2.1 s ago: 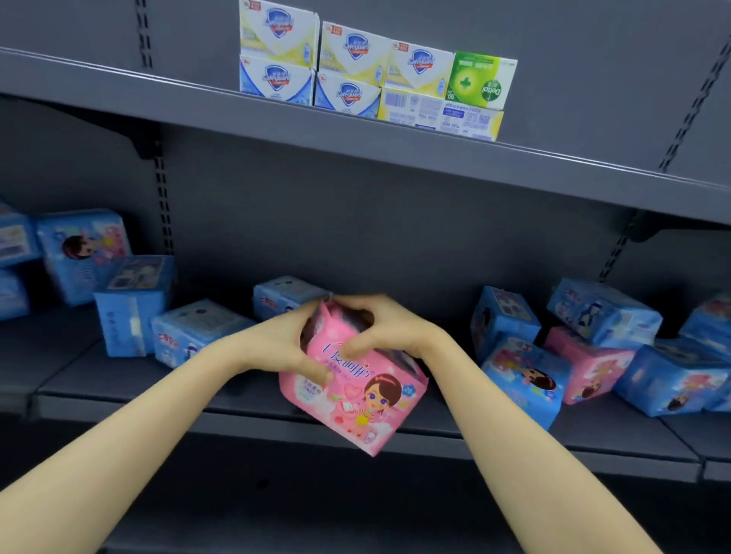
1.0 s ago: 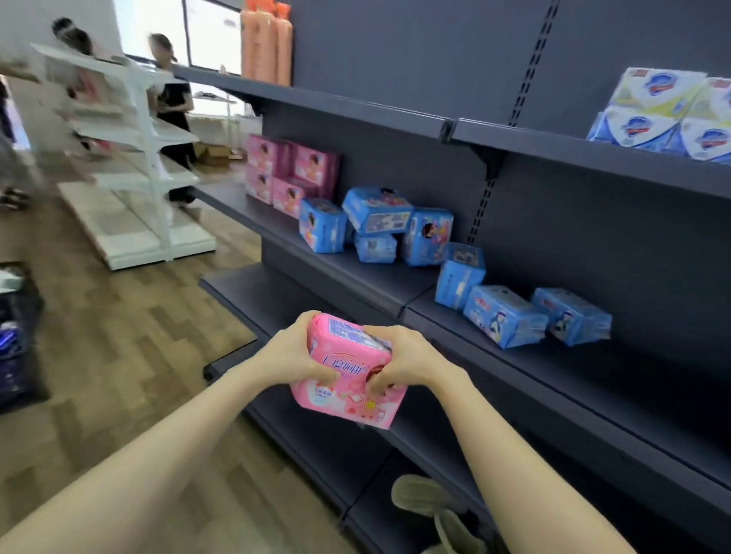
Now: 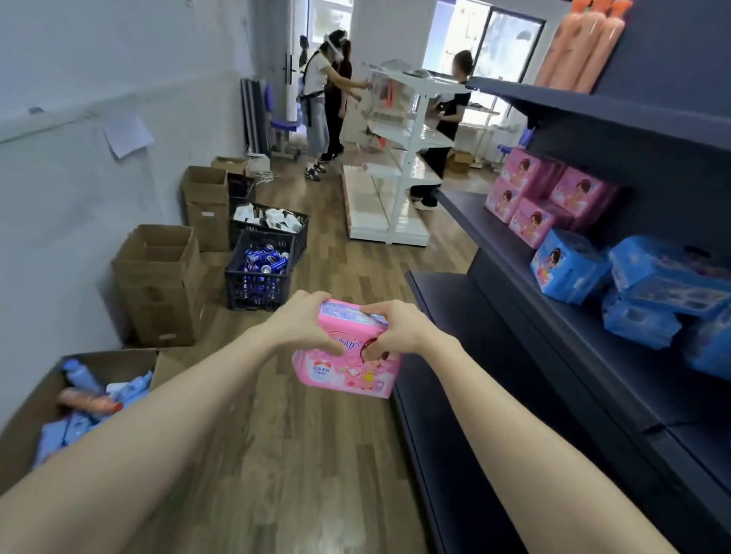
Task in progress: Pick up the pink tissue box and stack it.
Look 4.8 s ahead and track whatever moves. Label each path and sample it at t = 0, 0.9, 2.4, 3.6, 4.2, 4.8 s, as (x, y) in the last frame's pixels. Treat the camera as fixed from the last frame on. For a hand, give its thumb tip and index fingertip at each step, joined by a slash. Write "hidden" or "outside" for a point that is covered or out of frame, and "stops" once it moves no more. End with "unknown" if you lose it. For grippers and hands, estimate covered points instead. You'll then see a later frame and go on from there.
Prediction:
pink tissue pack: (348, 351) (321, 313) (355, 224) (437, 180) (465, 182) (481, 185)
left hand: (343, 356)/(331, 301) (317, 303)/(295, 272) (353, 216)/(346, 200) (442, 171)/(439, 160) (467, 166)/(478, 166) (492, 180)/(502, 168)
right hand: (365, 356)/(357, 311) (335, 309)/(323, 284) (362, 223)/(364, 209) (441, 180)/(454, 172) (471, 186)/(491, 181) (482, 194)/(511, 185)

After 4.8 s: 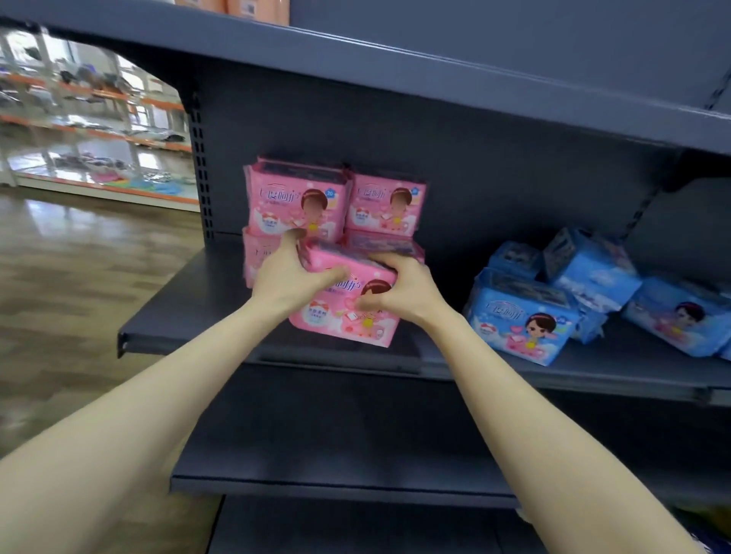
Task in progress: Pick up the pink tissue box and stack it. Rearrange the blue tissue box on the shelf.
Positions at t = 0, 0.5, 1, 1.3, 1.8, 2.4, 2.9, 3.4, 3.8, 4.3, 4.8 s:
pink tissue pack: (346, 294) (395, 248) (392, 223) (386, 224) (380, 222) (380, 223) (383, 223) (383, 218) (383, 218) (383, 218) hidden
left hand: (347, 269)/(309, 230) (393, 253)/(367, 181) (400, 223)/(376, 158) (395, 220)/(371, 162) (374, 228)/(373, 181) (367, 231)/(371, 180) (387, 251)/(387, 202) (407, 320)/(410, 280) (456, 361)/(459, 327) (603, 421)/(605, 389) outside
right hand: (354, 305)/(364, 255) (405, 261)/(419, 208) (411, 235)/(424, 187) (407, 232)/(417, 194) (407, 227)/(410, 190) (403, 228)/(406, 189) (409, 223)/(419, 182) (432, 314)/(436, 275) (491, 368)/(498, 331) (645, 442)/(650, 405) outside

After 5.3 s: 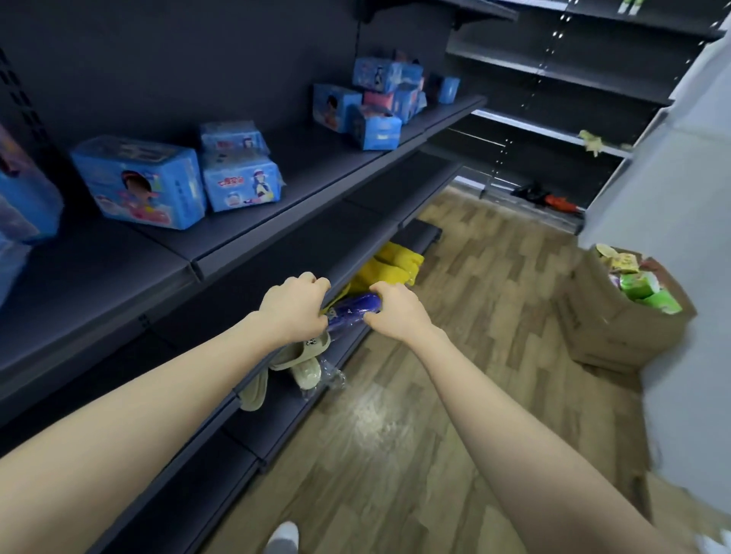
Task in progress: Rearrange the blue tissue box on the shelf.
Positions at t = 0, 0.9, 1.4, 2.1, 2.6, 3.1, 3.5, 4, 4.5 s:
left hand: (324, 311)/(324, 285) (407, 230)/(408, 217) (439, 227)/(443, 213) (482, 192)/(482, 180) (466, 180)/(466, 170) (449, 148)/(448, 137) (436, 136)/(433, 126) (421, 118)/(416, 110) (409, 100)/(401, 86)
right hand: (367, 313)/(371, 286) (439, 240)/(448, 228) (466, 236)/(475, 226) (508, 196)/(511, 187) (490, 183)/(490, 174) (466, 151)/(467, 143) (444, 136)/(444, 127) (426, 113)/(420, 104) (411, 98)/(406, 90)

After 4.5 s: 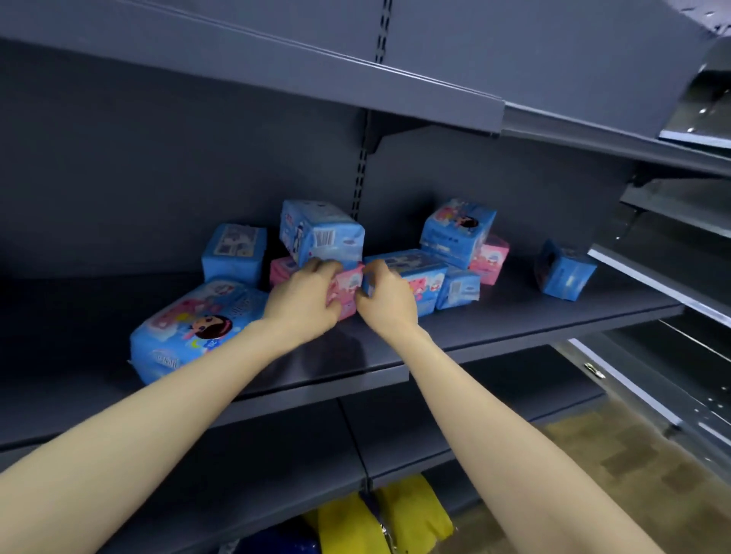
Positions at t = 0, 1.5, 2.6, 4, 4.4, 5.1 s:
pink tissue pack: (340, 288) (340, 288) (340, 288) (340, 288) (303, 294) (321, 293)
blue tissue pack with barcode end: (322, 234) (418, 238) stops
large blue tissue pack with cartoon girl: (196, 328) (196, 328) (208, 347) (97, 326) (95, 320) (95, 320)
left hand: (336, 297)/(337, 264) (411, 262)/(409, 220) (256, 336)/(221, 280) (157, 289)/(123, 239) (274, 275)/(262, 228) (322, 295)/(298, 260)
right hand: (361, 290)/(365, 272) (428, 261)/(438, 229) (265, 307)/(259, 272) (201, 265)/(192, 245) (316, 274)/(306, 252) (344, 295)/(344, 271)

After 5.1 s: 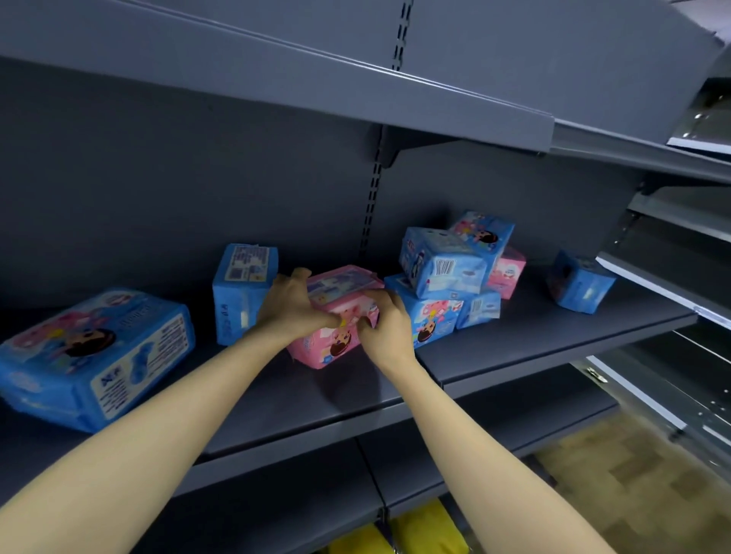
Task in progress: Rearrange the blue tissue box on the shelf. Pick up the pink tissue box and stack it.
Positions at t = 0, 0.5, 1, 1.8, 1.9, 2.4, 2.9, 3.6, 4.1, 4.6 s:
pink tissue pack: (337, 315) (335, 270) (342, 264) (341, 332) (344, 314) (356, 309) (344, 326) (319, 350) (321, 347) (315, 352)
left hand: (343, 321)/(315, 283) (332, 273)/(304, 260) (327, 293)/(313, 285) (329, 320)/(257, 269) (304, 291)/(244, 266) (330, 351)/(278, 259) (335, 351)/(311, 299) (319, 371)/(267, 309) (320, 365)/(272, 295) (317, 372)/(280, 309)
right hand: (366, 320)/(364, 294) (348, 305)/(378, 291) (351, 298)/(374, 269) (365, 355)/(381, 294) (371, 329)/(378, 311) (395, 318)/(370, 350) (399, 317)/(378, 353) (334, 358)/(349, 296) (329, 358)/(339, 307) (316, 366)/(332, 313)

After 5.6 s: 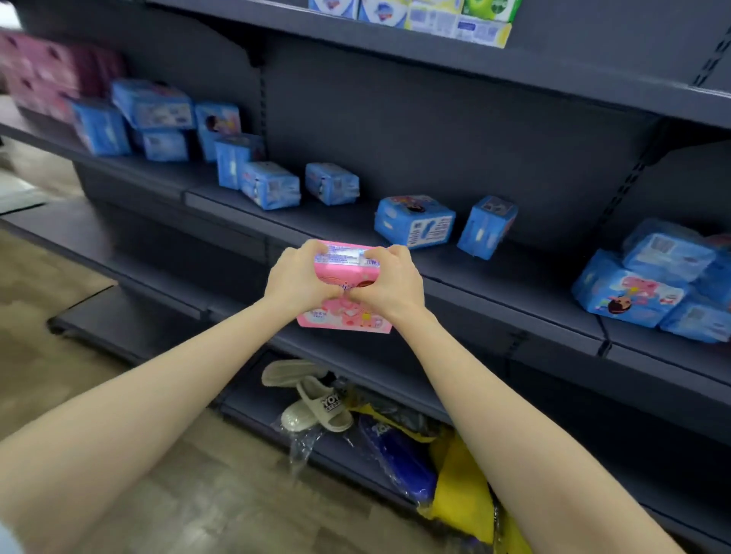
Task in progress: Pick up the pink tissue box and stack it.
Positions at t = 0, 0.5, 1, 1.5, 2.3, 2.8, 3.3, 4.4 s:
pink tissue pack: (345, 287) (216, 325) (144, 311) (34, 305) outside outside outside outside
left hand: (348, 285)/(330, 244) (215, 327)/(185, 291) (139, 312)/(100, 287) (28, 306)/outside outside outside outside outside
right hand: (351, 289)/(367, 255) (218, 329)/(231, 290) (148, 309)/(147, 276) (39, 300)/(25, 265) outside outside outside outside

